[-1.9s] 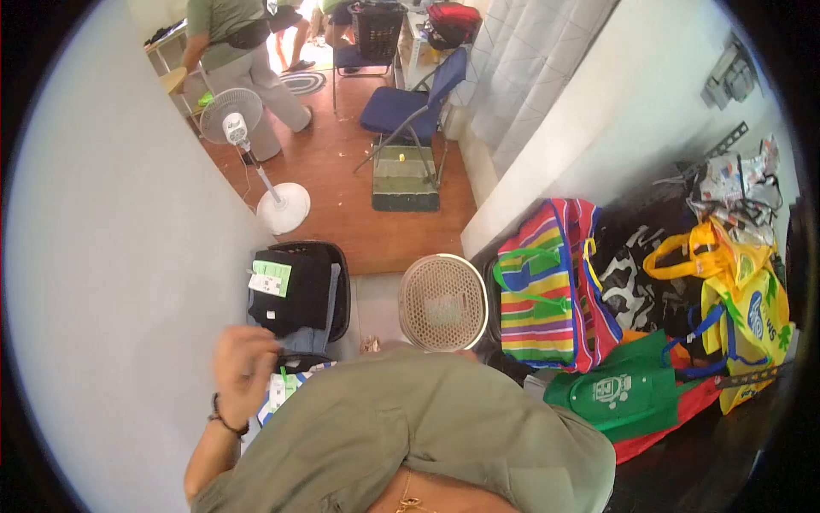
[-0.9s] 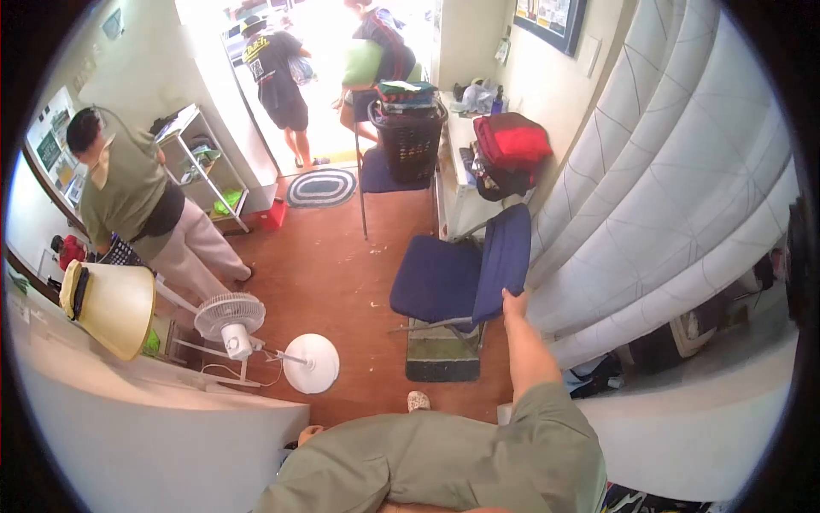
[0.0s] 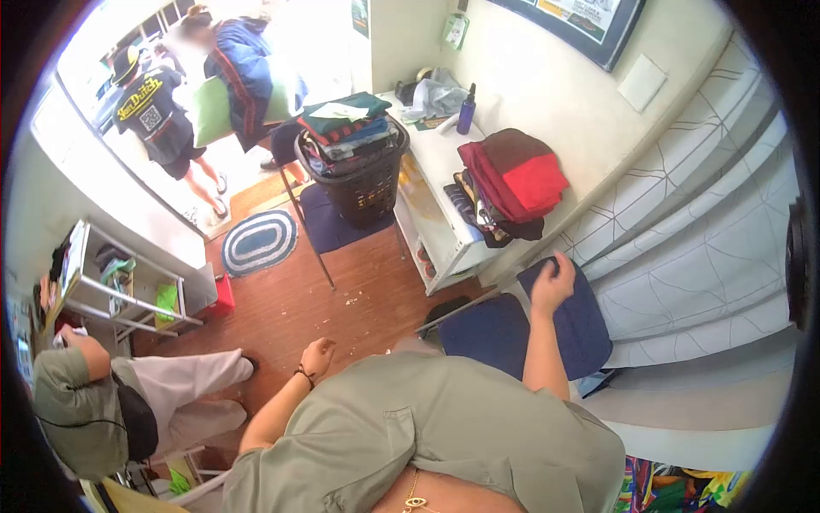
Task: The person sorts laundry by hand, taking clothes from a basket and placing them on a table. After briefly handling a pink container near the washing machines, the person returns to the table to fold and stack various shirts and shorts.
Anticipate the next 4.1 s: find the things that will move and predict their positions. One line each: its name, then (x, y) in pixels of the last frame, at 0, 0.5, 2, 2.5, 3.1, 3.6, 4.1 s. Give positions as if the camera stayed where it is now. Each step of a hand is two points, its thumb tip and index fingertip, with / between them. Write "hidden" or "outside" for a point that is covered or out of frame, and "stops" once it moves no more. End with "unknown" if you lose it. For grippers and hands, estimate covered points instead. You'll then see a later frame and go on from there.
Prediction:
crumpled gray bag with a tag: (436, 96) (436, 96) (447, 43) (440, 66) (443, 98) stops
left hand: (333, 349)/(334, 345) (342, 179)/(332, 161) (339, 192)/(311, 182) (343, 171)/(316, 170) (315, 170)/(298, 174) stops
right hand: (551, 265)/(556, 254) (418, 129)/(430, 120) (448, 38)/(456, 31) (440, 67)/(441, 53) (400, 142)/(405, 134) (394, 161)/(404, 140) (467, 143)/(482, 122)

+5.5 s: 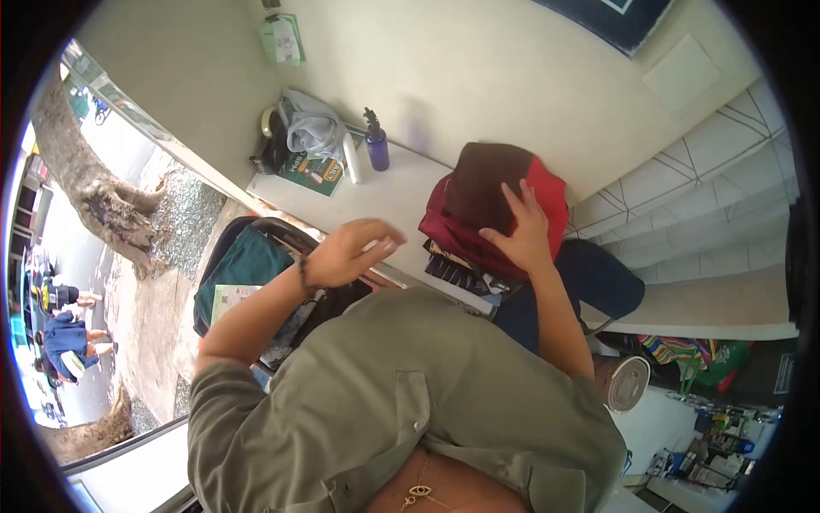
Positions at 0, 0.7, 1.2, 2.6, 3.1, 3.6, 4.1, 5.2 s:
folded red, brown and maroon clothes: (497, 203) (500, 205) (511, 194) (267, 212) (301, 166) stops
left hand: (390, 243)/(396, 237) (459, 184)/(452, 166) (469, 192)/(462, 168) (235, 294)/(255, 268) (238, 311)/(260, 285) (265, 305)/(282, 284) (371, 276)/(388, 273) (388, 267)/(402, 268)
right hand: (492, 224)/(507, 185) (507, 204)/(524, 185) (502, 216)/(517, 188) (285, 163)/(260, 192) (315, 153)/(325, 159) (330, 209)/(337, 171) (482, 235)/(483, 205) (466, 239)/(485, 201)

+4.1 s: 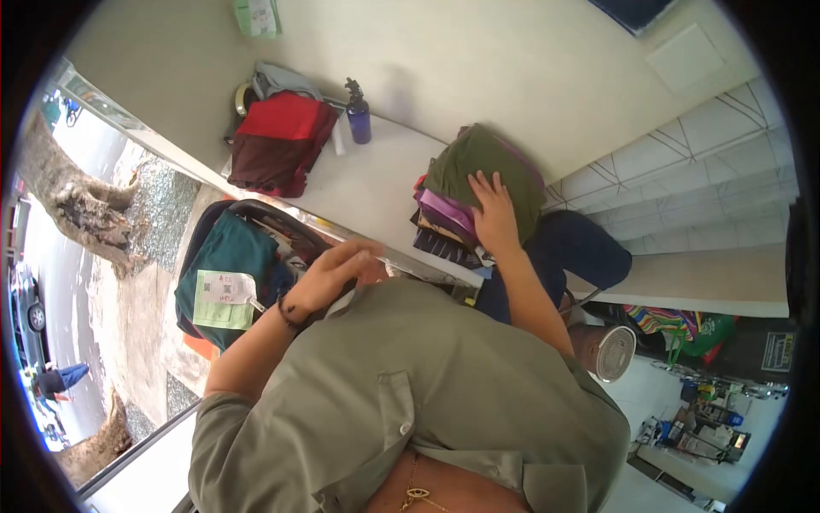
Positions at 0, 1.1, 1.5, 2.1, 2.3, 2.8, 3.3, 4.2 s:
folded olive and purple clothes: (484, 182) (484, 182) (483, 183) (499, 161) (488, 148) (266, 147) (270, 125) (311, 136)
folded bright red clothes: hidden hidden hidden (448, 218) (448, 218) (448, 218) (448, 218) (483, 192)
left hand: (365, 255)/(381, 251) (379, 244)/(393, 244) (374, 250)/(388, 252) (374, 236)/(393, 243) (380, 212)/(425, 232) (206, 144)/(247, 107) (188, 239)/(206, 215) (422, 206)/(416, 203)
right hand: (474, 207)/(474, 176) (457, 211)/(476, 172) (459, 212)/(478, 168) (508, 171)/(517, 150) (515, 176)/(518, 139) (311, 180)/(277, 180) (308, 171)/(284, 150) (474, 197)/(477, 180)

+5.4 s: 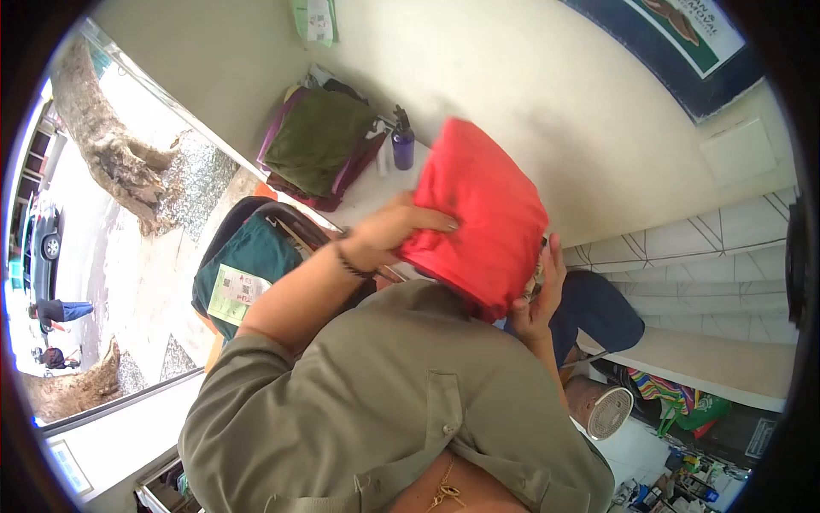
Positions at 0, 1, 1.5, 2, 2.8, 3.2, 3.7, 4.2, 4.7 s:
folded bright red clothes: (477, 215) (292, 161) stops
folded yellow leaf-print, black and blue clothes: (456, 263) (456, 263) (506, 234) (490, 269) (319, 134) (292, 107) (287, 101) stops
purple spray bottle: (402, 141) (402, 141) (402, 141) (402, 141) (402, 141) (402, 141) (393, 121) stops
green and white paper tag with clip: (238, 295) (238, 295) (238, 295) (238, 295) (238, 295) (238, 295) (238, 295) (232, 301) (223, 303)
left hand: (449, 224)/(460, 204) (414, 222)/(401, 194) (482, 219)/(478, 216) (473, 245)/(472, 247) (268, 131)/(291, 121) (195, 151)/(178, 147) (289, 294)/(242, 269) (253, 330)/(240, 300) (247, 318)/(248, 299)
right hand: (514, 294)/(539, 246) (486, 276)/(493, 257) (516, 253)/(532, 238) (455, 304)/(472, 275) (379, 195)/(352, 134) (291, 160)/(282, 129) (380, 134)/(401, 121) (300, 239)/(293, 221) (263, 304)/(253, 296)

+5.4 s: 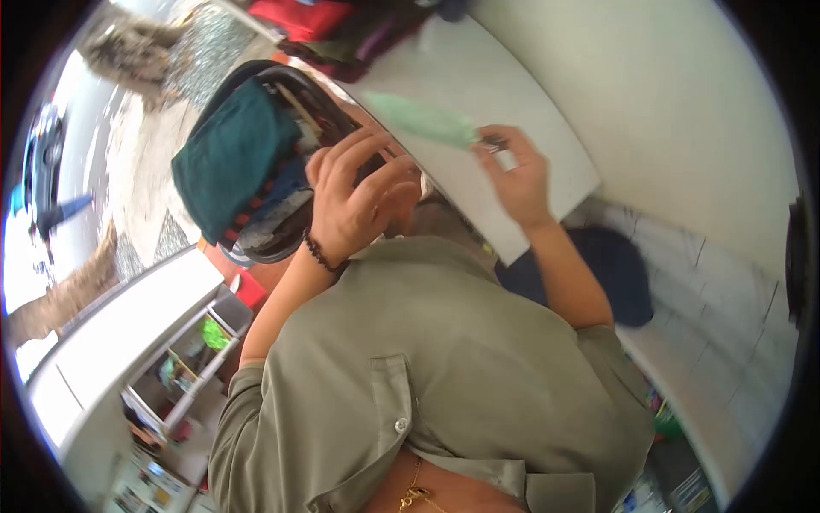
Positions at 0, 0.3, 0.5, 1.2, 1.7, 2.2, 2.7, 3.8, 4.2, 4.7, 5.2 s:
green and white paper tag with clip: (425, 122) (512, 255) (465, 294) (494, 344) (449, 339) (442, 357) hidden (518, 451) (542, 459) hidden hidden
left hand: (401, 184)/(402, 163) (453, 288)/(461, 285) (452, 340)/(447, 327) (460, 321)/(480, 325) (434, 313)/(434, 311) (429, 329)/(429, 324) (455, 347)/(465, 333) (588, 407)/(584, 401) (592, 391)/(592, 385) (604, 413)/(604, 408) (598, 437)/(598, 434)
right hand: (472, 152)/(478, 136) (517, 280)/(527, 274) (457, 315)/(463, 308) (478, 336)/(482, 329) (440, 332)/(446, 324) (436, 342)/(442, 337) (500, 392)/(495, 380) (509, 441)/(505, 438) (542, 447)/(538, 444) (559, 461)/(557, 459) (557, 465)/(554, 463)

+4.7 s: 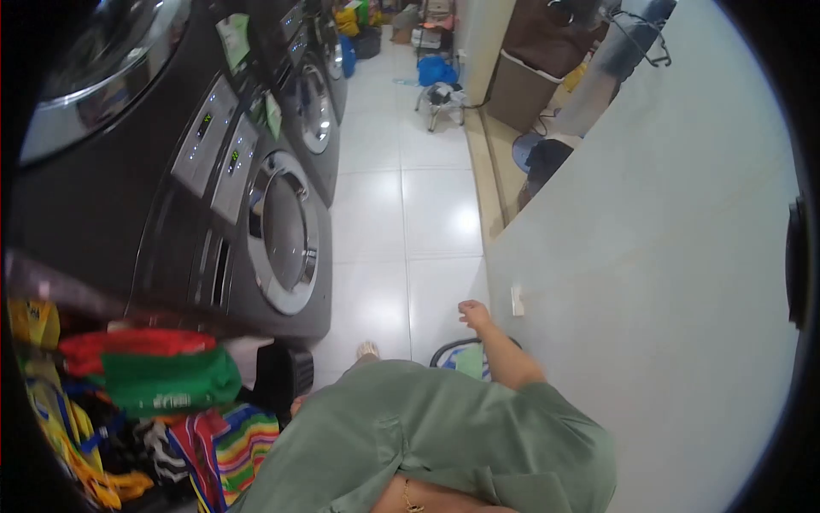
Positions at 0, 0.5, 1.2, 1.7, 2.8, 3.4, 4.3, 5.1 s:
pink lidded tumbler: hidden hidden (449, 23) (449, 23) (449, 23) (440, 8) outside outside
left hand: (311, 396)/(311, 397) (352, 224)/(352, 224) (357, 135)/(354, 140) (352, 69)/(351, 73) (378, 40)/(375, 45) (383, 32)/(379, 38) outside unknown
right hand: (457, 307)/(458, 307) (470, 257)/(471, 263) (463, 103)/(465, 106) (442, 71)/(443, 74) (441, 17)/(445, 17) (433, 7)/(439, 7) outside outside

